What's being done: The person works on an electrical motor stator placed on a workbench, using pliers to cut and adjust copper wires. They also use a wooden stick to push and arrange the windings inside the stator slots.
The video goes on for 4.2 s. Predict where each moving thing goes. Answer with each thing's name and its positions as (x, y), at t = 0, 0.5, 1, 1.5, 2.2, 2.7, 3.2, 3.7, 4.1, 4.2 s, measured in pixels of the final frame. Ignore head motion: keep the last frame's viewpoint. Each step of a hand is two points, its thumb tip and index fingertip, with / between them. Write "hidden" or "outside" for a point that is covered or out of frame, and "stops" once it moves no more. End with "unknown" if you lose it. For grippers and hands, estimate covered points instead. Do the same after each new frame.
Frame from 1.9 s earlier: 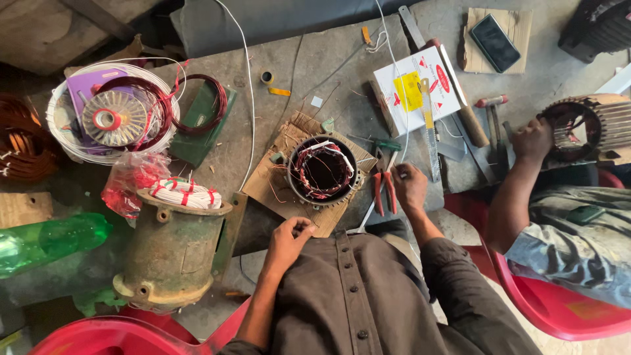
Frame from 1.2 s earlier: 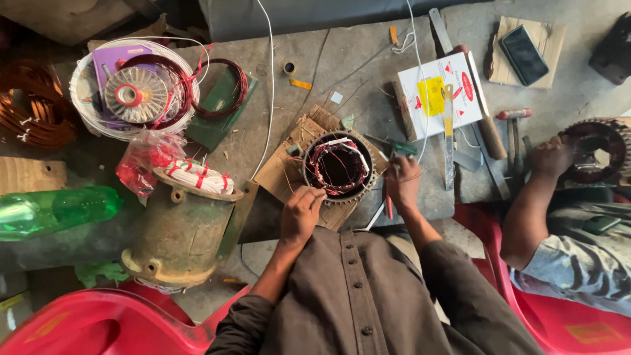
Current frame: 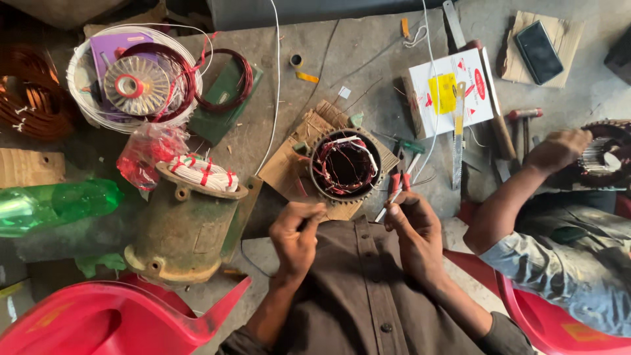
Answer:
short white insulation sleeve: (394, 196) (390, 189) (378, 191) (380, 192) (386, 184) (386, 177) (386, 179) (389, 181) stops
left hand: (320, 210)/(319, 206) (327, 217)/(327, 201) (349, 203)/(348, 194) (353, 199)/(354, 195) (358, 195)/(360, 192) (360, 192)/(364, 187) stops
right hand: (394, 209)/(394, 201) (382, 200)/(379, 193) (367, 199)/(365, 197) (371, 197)/(368, 193) (373, 192)/(373, 188) (373, 188)/(374, 185) (372, 189)/(376, 185) (375, 188)/(376, 180) (376, 189)/(376, 185) (377, 185)/(377, 180)

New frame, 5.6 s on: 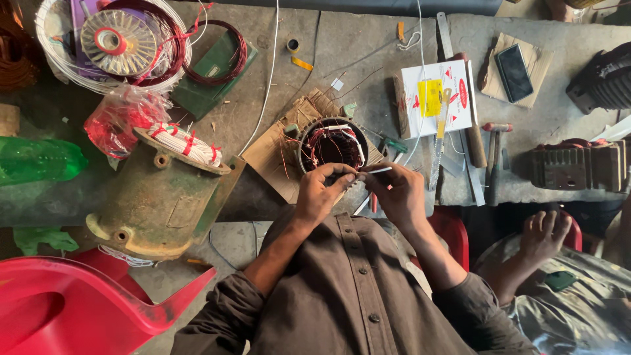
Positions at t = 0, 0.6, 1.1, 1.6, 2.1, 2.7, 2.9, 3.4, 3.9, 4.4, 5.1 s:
red-handled cutting pliers: (375, 200) (375, 200) (375, 200) (375, 200) (375, 200) (375, 200) (375, 200) (408, 179) (414, 227) (379, 230) (376, 244)
short white insulation sleeve: (377, 172) (360, 176) (319, 183) hidden hidden hidden hidden (355, 184) stops
long white insulation sleeve: (379, 184) (379, 184) (379, 184) (379, 184) (379, 184) (379, 184) (379, 184) (391, 184) (390, 198) stops
left hand: (352, 177)/(354, 173) (340, 183)/(341, 176) (319, 192)/(322, 173) (321, 192)/(316, 172) (326, 190)/(326, 182) (357, 213)/(356, 218) (376, 175)/(395, 193) (367, 208)/(371, 215) (353, 213)/(353, 217) (345, 218)/(345, 219) (320, 218)/(319, 222)
right hand: (363, 176)/(365, 169) (345, 179)/(350, 174) (319, 190)/(321, 184) (323, 189)/(322, 180) (339, 201)/(340, 191) (397, 273)/(399, 276) (384, 204)/(390, 201) (390, 187)/(391, 186) (407, 245)/(395, 234) (377, 240)/(368, 224) (371, 249)/(372, 240)

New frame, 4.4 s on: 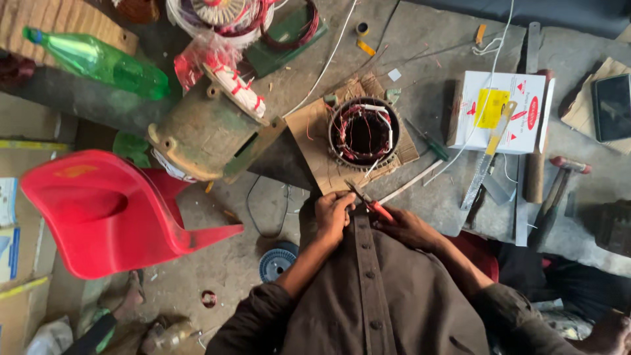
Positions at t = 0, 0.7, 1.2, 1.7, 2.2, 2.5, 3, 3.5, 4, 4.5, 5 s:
red-handled cutting pliers: (373, 204) (365, 217) (382, 216) (362, 211) (347, 198) (347, 198) (350, 200) (417, 203) (406, 196) stops
hacksaw blade with yellow tape: (488, 154) (488, 154) (488, 154) (488, 154) (488, 154) (488, 154) (488, 154) (488, 154) (495, 138) (454, 177) (450, 170)
left hand: (353, 195)/(353, 197) (327, 184)/(325, 187) (316, 141)/(305, 129) (329, 181)/(333, 187) (323, 189)/(326, 188) (322, 187)/(325, 185) (322, 189)/(326, 191) (327, 132)/(312, 106) (362, 181)/(364, 166) (378, 165)/(385, 161) (377, 163)/(382, 157)
right hand: (378, 226)/(376, 211) (369, 233)/(375, 228) (383, 231)/(388, 231) (367, 230)/(368, 224) (355, 217)/(355, 209) (352, 213)/(350, 202) (351, 223)/(350, 217) (407, 218)/(426, 208) (492, 110)/(521, 104) (396, 180)/(403, 168) (379, 174)/(383, 168)

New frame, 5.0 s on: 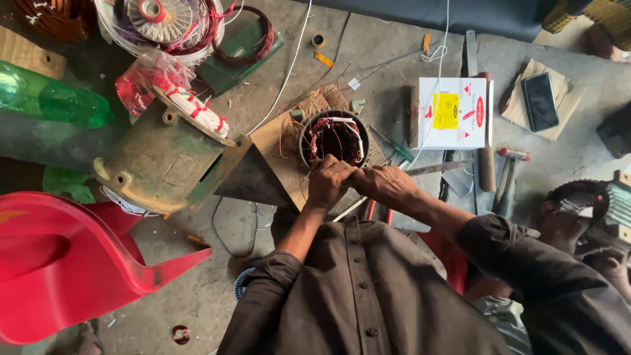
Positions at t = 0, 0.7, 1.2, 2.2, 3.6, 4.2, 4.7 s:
hacksaw blade with yellow tape: (418, 172) (441, 164) (425, 159) (395, 223) hidden hidden hidden
left hand: (353, 175)/(357, 168) (356, 179)/(357, 175) (355, 178)/(357, 176) (362, 174)/(362, 172) (354, 171)/(357, 167) (280, 275)/(269, 256) outside
right hand: (356, 185)/(359, 178) (378, 202)/(377, 189) (369, 194)/(374, 179) (369, 201)/(375, 198) (365, 189)/(367, 180) (315, 253)/(306, 243) (214, 303)/(199, 304)

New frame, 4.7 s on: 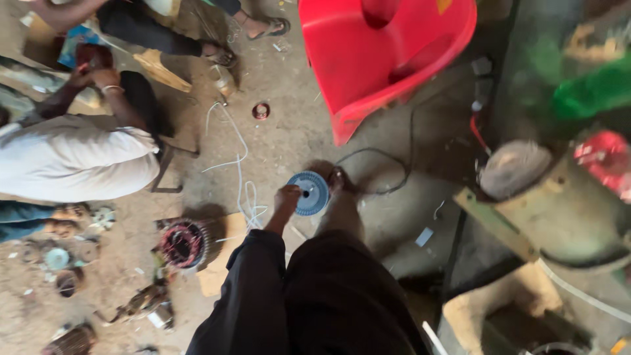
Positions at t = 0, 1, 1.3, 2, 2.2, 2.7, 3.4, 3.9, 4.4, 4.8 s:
hacksaw blade with yellow tape: hidden hidden hidden hidden hidden (419, 271) outside outside outside outside
small coil of copper wire: (260, 110) (260, 110) (260, 110) (251, 101) (260, 136) (319, 333) hidden hidden hidden hidden
left hand: (307, 185)/(305, 180) (263, 185)/(266, 190) (248, 146)/(251, 149) (261, 181)/(264, 183) (283, 211)/(285, 213) (422, 258)/(418, 261) outside (415, 311)/(401, 292) outside outside
right hand: (465, 308)/(475, 303) (245, 100)/(244, 97) (231, 106)/(234, 99) (223, 127)/(223, 121) (233, 172)/(232, 167) outside outside outside outside outside

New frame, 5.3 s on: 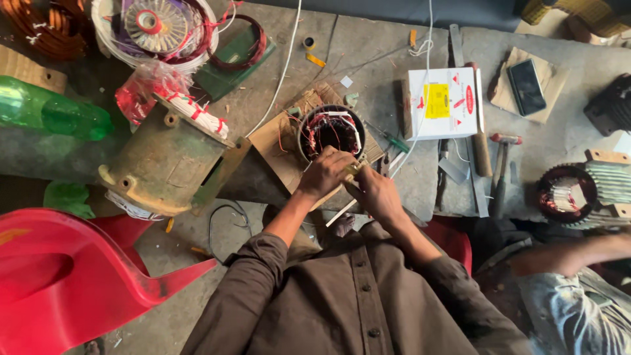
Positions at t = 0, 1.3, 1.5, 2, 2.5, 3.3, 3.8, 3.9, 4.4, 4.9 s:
hacksaw blade with yellow tape: (373, 187) (412, 167) (409, 202) (372, 186) (405, 171) (384, 132) (400, 126) (415, 131) (435, 151) (433, 156)
right hand: (351, 182)/(364, 176) (374, 182)/(369, 169) (370, 188)/(375, 170) (361, 175)/(367, 164) (366, 176)/(366, 158) (362, 176)/(348, 164) (361, 174)/(361, 164) (373, 183)/(368, 167) (383, 184)/(388, 173) (385, 178)/(393, 169)

